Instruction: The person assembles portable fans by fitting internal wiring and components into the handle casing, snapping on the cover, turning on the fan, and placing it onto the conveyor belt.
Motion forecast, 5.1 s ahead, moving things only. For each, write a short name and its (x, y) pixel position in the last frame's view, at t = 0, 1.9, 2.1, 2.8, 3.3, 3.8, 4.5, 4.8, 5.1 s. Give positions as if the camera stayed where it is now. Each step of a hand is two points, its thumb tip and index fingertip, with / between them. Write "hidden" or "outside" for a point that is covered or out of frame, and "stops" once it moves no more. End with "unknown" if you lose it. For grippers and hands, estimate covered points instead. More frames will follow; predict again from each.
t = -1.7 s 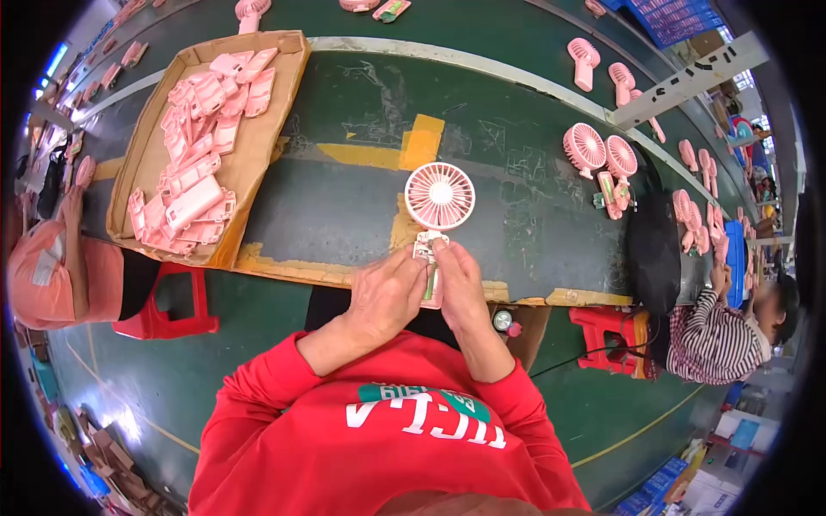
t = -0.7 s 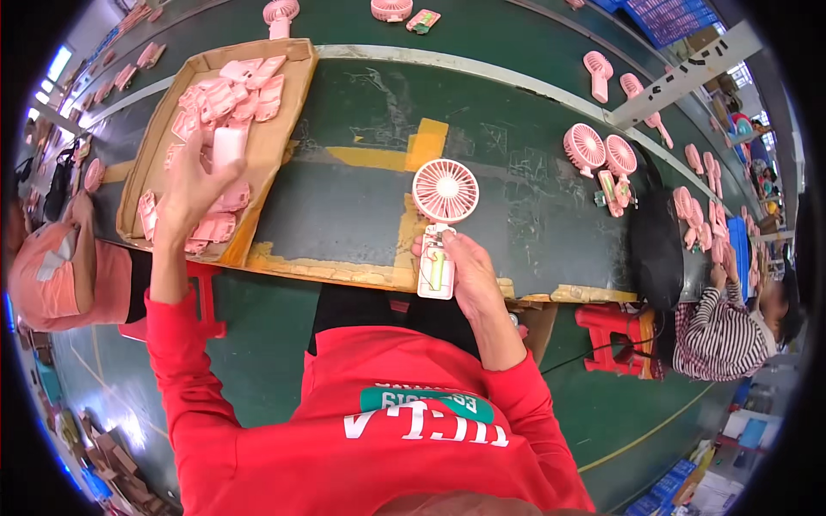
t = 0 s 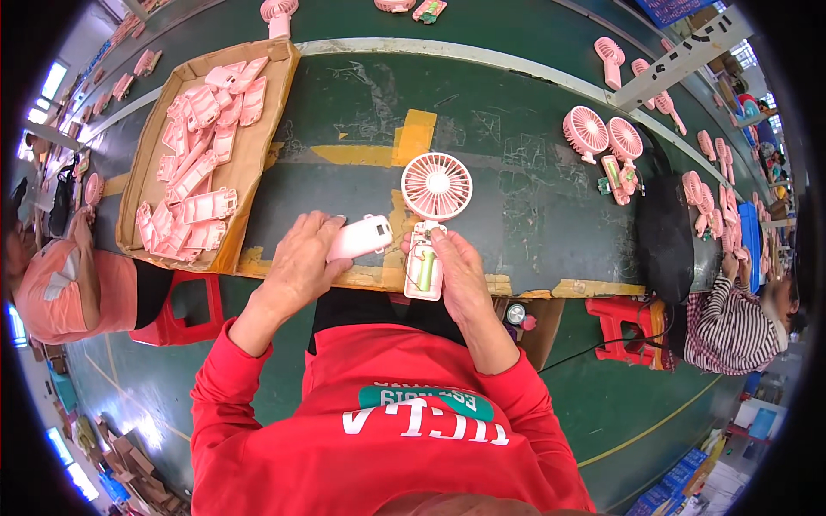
pink portable fan: (432, 214) (422, 220) (436, 220) (457, 229) (457, 151) outside outside stops
pink handle cover: (360, 237) (412, 263) (416, 266) (429, 274) (422, 187) (436, 97) (449, 17) stops
pink portable fan: (408, 6) (408, 6) (408, 6) (408, 6) (408, 6) (408, 6) (547, 19) outside outside
left hand: (340, 263)/(339, 223) (421, 300)/(401, 250) (428, 295)/(400, 259) (438, 293)/(429, 274) (420, 212)/(419, 209) (422, 16)/outside (535, 31)/(515, 28) (530, 2)/outside (464, 5)/(458, 8)
right hand: (438, 230)/(421, 230) (416, 257)/(412, 235) (437, 254)/(426, 234) (445, 259)/(440, 236) (452, 190)/(431, 183) (418, 171)/(413, 165) (410, 176)/(409, 167) (419, 169)/(415, 160) (516, 156)/(516, 137)

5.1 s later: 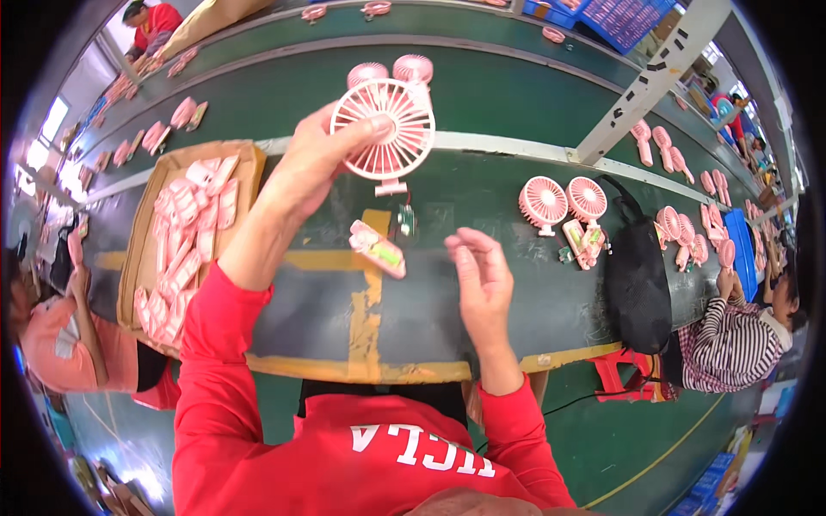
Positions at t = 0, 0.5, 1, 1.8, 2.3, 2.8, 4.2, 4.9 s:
pink portable fan: (383, 161) (337, 308) (339, 345) (368, 356) (390, 329) stops
left hand: (382, 118)/(385, 112) (323, 248)/(344, 233) (308, 314)/(331, 288) (365, 322)/(364, 302) (379, 355)/(374, 328) (379, 346)/(379, 329) (381, 341)/(378, 339) (377, 347)/(387, 334)
right hand: (460, 252)/(461, 231) (386, 355)/(377, 348) (399, 374)/(384, 358) (381, 373)/(374, 370) (407, 335)/(396, 346) (406, 328)/(393, 329) (413, 330)/(394, 332) (412, 334)/(392, 333)

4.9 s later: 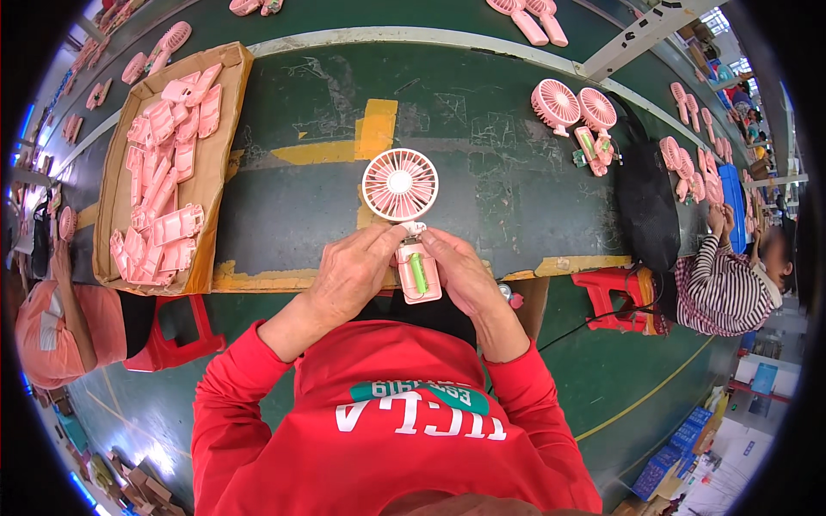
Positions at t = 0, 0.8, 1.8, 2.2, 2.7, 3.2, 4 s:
left hand: (389, 247)/(402, 229) (399, 267)/(412, 248) (410, 251)/(410, 231) (387, 261)/(380, 250) (396, 255)/(390, 251) (396, 264)/(399, 252) (164, 209)/(157, 190)
right hand: (427, 232)/(403, 233) (411, 255)/(400, 238) (425, 241)/(405, 235) (423, 227)/(404, 229) (422, 227)/(406, 227) (414, 225)/(400, 224) (415, 224)/(395, 223)

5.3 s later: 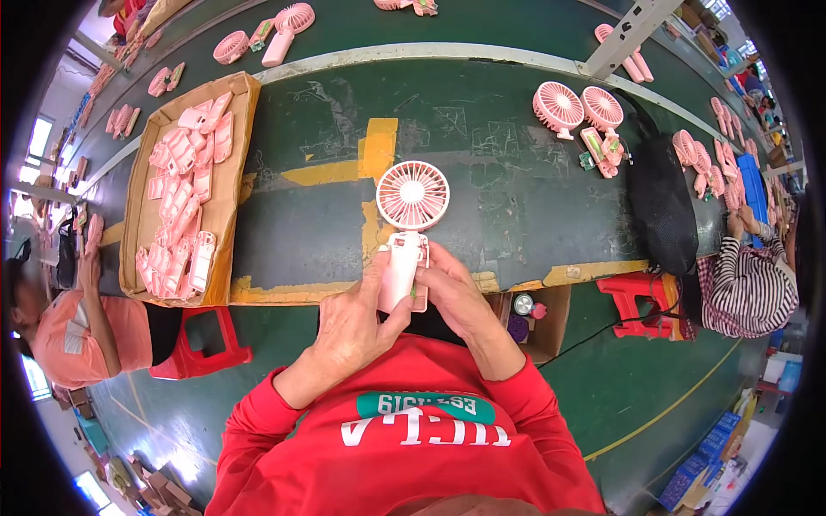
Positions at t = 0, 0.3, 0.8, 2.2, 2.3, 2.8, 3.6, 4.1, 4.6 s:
pink portable fan: (409, 226) (405, 227) (409, 230) (434, 197) (431, 156) (427, 15) (453, 2) stops
pink handle cover: (400, 273) (401, 274) (406, 275) (415, 242) (400, 187) (423, 32) (445, 18) stops
pink portable fan: (241, 43) (241, 43) (241, 43) (241, 43) (241, 43) (241, 43) outside (402, 165) (389, 223)
left hand: (401, 303)/(378, 250) (411, 306)/(382, 254) (410, 311)/(387, 262) (409, 262)/(409, 264) (395, 208)/(391, 207) (422, 40)/(412, 25) outside (382, 119)/(403, 116) (341, 191)/(382, 169)
right hand: (414, 266)/(404, 239) (417, 283)/(399, 242) (416, 282)/(399, 240) (425, 227)/(415, 207) (434, 201)/(422, 187) (437, 181)/(432, 176) (436, 179)/(432, 173) (459, 225)/(397, 223) (433, 246)/(408, 249)

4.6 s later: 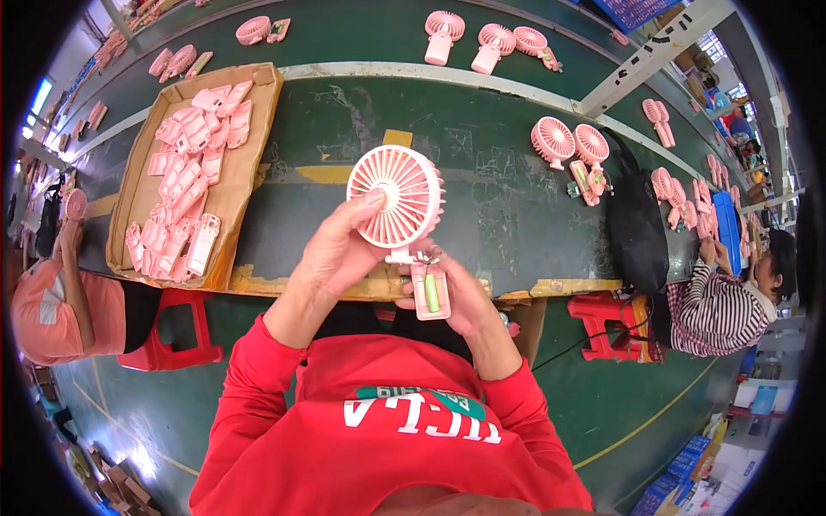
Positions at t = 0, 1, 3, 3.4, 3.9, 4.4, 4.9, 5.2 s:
pink portable fan: (407, 224) (412, 251) (415, 239) stops
left hand: (375, 188)/(406, 176) (400, 233)/(405, 215) (414, 266)/(412, 253) (402, 263)/(402, 253) (399, 262)/(394, 259) stops
right hand: (437, 252)/(411, 255) (408, 285)/(401, 283) (424, 265)/(412, 260) (413, 263)/(405, 260) (438, 247)/(414, 258) (433, 252)/(413, 259) (432, 256)/(412, 259) (430, 258)/(411, 261)

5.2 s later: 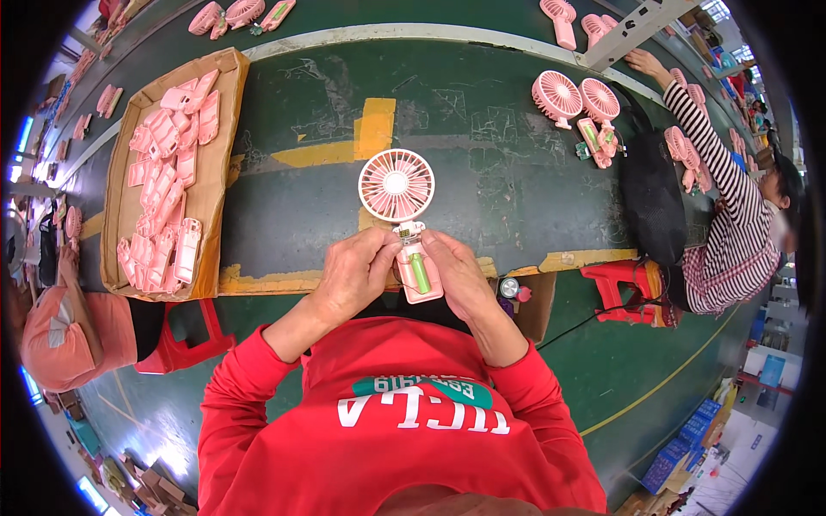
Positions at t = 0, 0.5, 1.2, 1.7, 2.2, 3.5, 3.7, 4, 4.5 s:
pink portable fan: (405, 217) (405, 217) (401, 206) (422, 212) (413, 214) (410, 208) stops
pink handle cover: hidden hidden hidden hidden hidden (204, 132) (333, 225) (351, 223) (354, 216)
left hand: (393, 246)/(391, 240) (393, 247)/(393, 241) (403, 264)/(413, 244) (417, 259)/(401, 251) (404, 256)/(400, 248) (185, 135)/(184, 118) (323, 208)/(328, 182) (363, 253)/(346, 223) (371, 248)/(367, 231)
right hand: (427, 235)/(406, 239) (425, 236)/(404, 239) (414, 248)/(402, 232) (434, 227)/(421, 230) (421, 228)/(406, 229) stops

